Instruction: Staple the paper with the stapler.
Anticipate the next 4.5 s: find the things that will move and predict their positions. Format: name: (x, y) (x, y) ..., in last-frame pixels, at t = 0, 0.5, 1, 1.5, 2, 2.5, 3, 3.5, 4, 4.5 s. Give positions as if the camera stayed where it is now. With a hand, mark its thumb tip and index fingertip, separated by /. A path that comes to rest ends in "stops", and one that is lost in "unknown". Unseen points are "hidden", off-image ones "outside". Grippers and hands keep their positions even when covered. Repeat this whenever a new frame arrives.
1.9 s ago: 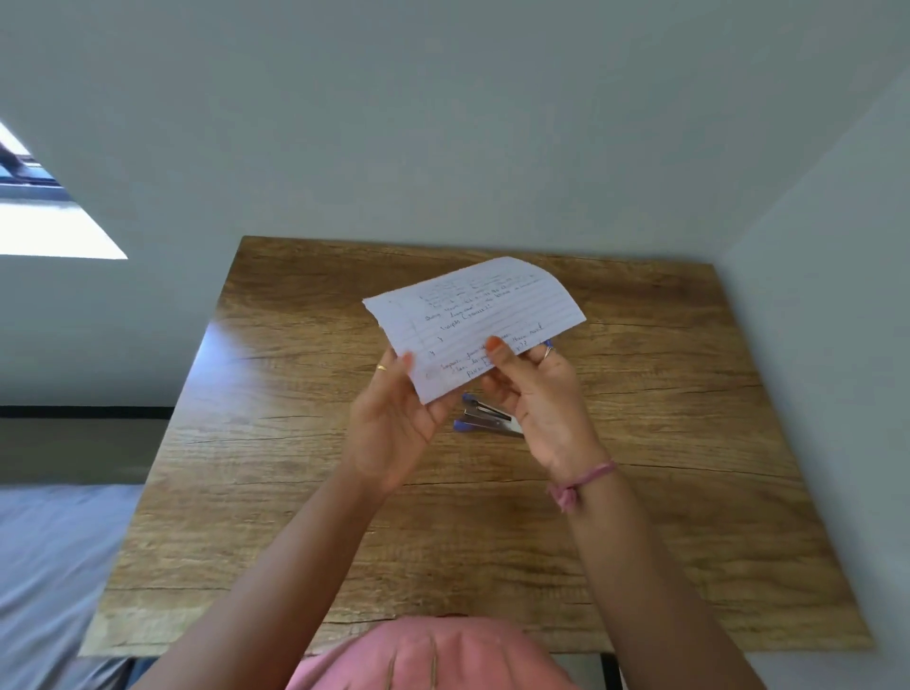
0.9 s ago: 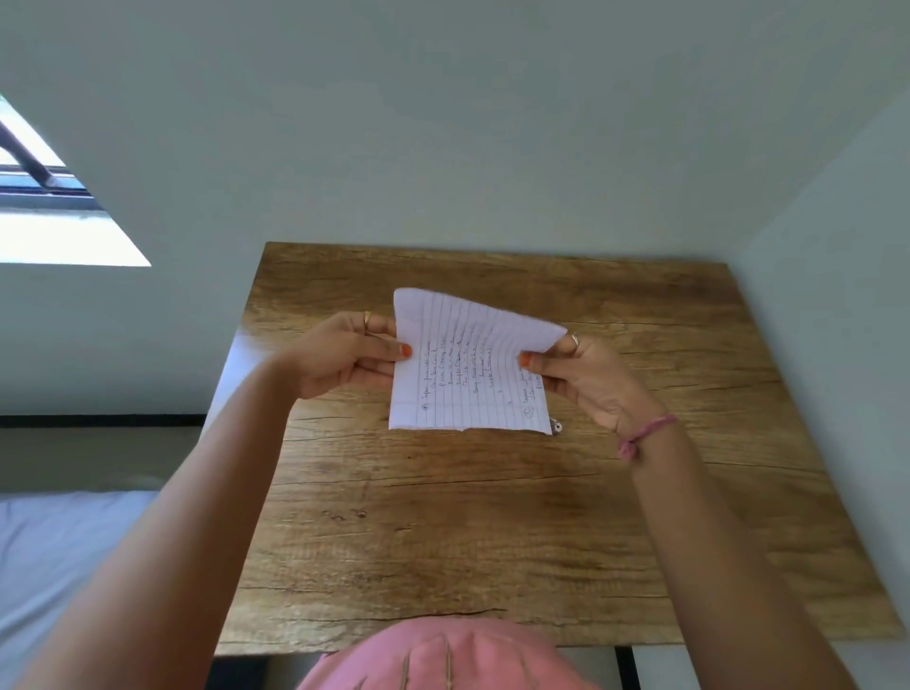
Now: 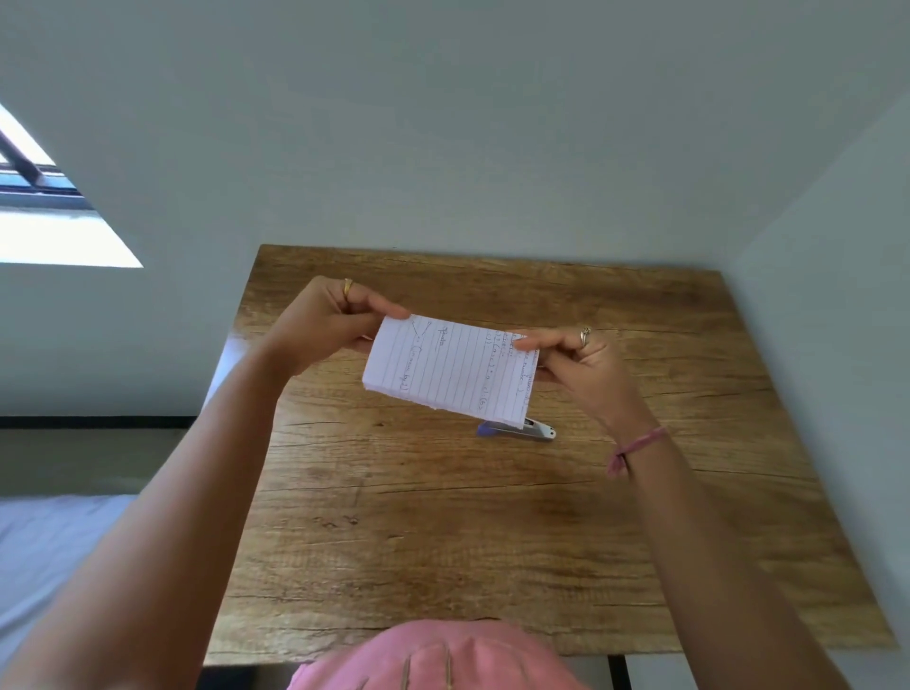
lined handwritten paper: (452, 368) (475, 307) (478, 298) (499, 288) (512, 309) (531, 324) (565, 281) (555, 291) (490, 287) (507, 288)
left hand: (390, 321)/(412, 314) (418, 351)/(434, 324) (528, 364)/(530, 362) (536, 367)/(532, 364) (509, 392)/(506, 389) (490, 398)/(487, 390) (513, 361)/(516, 359) (490, 358)/(498, 364) (449, 344)/(456, 352) (463, 344)/(471, 343)
right hand: (533, 348)/(515, 347) (555, 318)/(545, 306) (561, 314)/(549, 298) (568, 322)/(565, 299) (559, 372)/(533, 350) (551, 404)/(521, 383) (507, 342)/(490, 335) (498, 343)/(485, 338) (637, 308)/(636, 294) (525, 324)/(493, 337)

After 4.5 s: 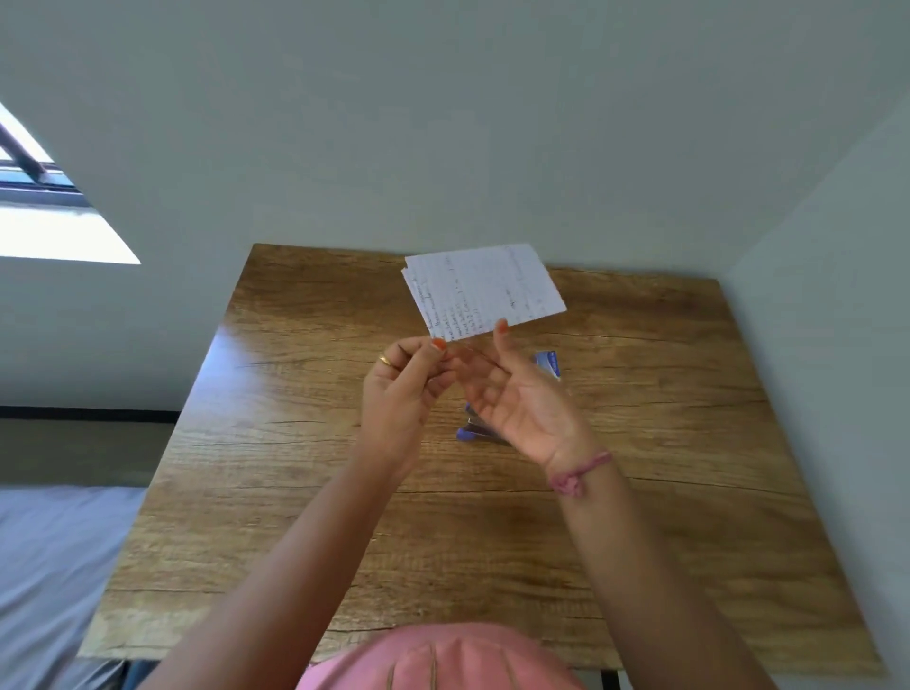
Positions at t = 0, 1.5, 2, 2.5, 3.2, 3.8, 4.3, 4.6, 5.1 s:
lined handwritten paper: (482, 290) (457, 338) (472, 322) (498, 329) (514, 334) (506, 336) (508, 332) (498, 333) (496, 341)
metal stapler with blue tips: (481, 430) (481, 430) (484, 424) (490, 413) (497, 410) (491, 416) (493, 410) (501, 405) (502, 403)
left hand: (437, 346)/(443, 345) (435, 388)/(390, 347) (429, 371)/(437, 345) (458, 377)/(468, 343) (468, 378)/(441, 346) (503, 393)/(495, 377) (476, 372)/(492, 364) (442, 359)/(464, 349) (438, 364)/(459, 349)
right hand: (500, 327)/(471, 340) (489, 344)/(481, 354) (476, 422)/(471, 410) (499, 390)/(471, 394) (497, 382)/(476, 374) (480, 386)/(462, 381) (481, 378)/(464, 373) (505, 374)/(485, 361) (502, 375)/(486, 364)

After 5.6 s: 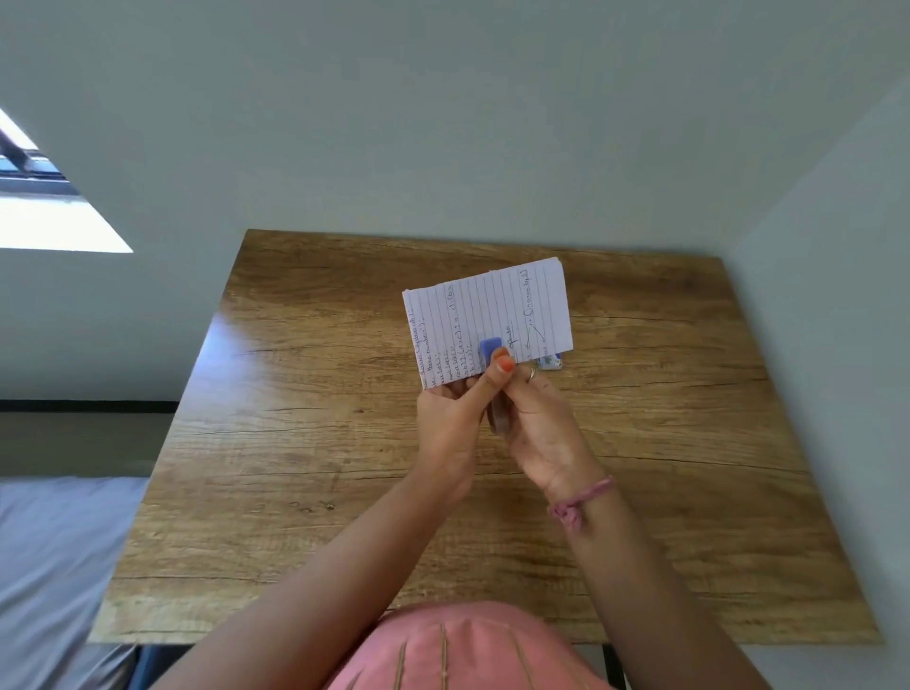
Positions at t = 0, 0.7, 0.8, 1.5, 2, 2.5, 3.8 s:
lined handwritten paper: (489, 322) (490, 314) (484, 313) (476, 311) (436, 320) (416, 324) (435, 376)
metal stapler with blue tips: (495, 386) (497, 374) (500, 371) (522, 388) (525, 375) (513, 361) (514, 372)
left hand: (516, 363)/(493, 335) (475, 352)/(490, 340) (464, 346)/(482, 334) (469, 361)/(469, 332) (439, 360)/(428, 335) (421, 358)/(405, 340) (394, 365)/(399, 338)
right hand: (489, 344)/(471, 350) (492, 344)/(475, 343) (502, 340)/(478, 338) (528, 364)/(506, 357) (518, 373)/(530, 360) (504, 357)/(524, 366) (470, 402)/(473, 393)

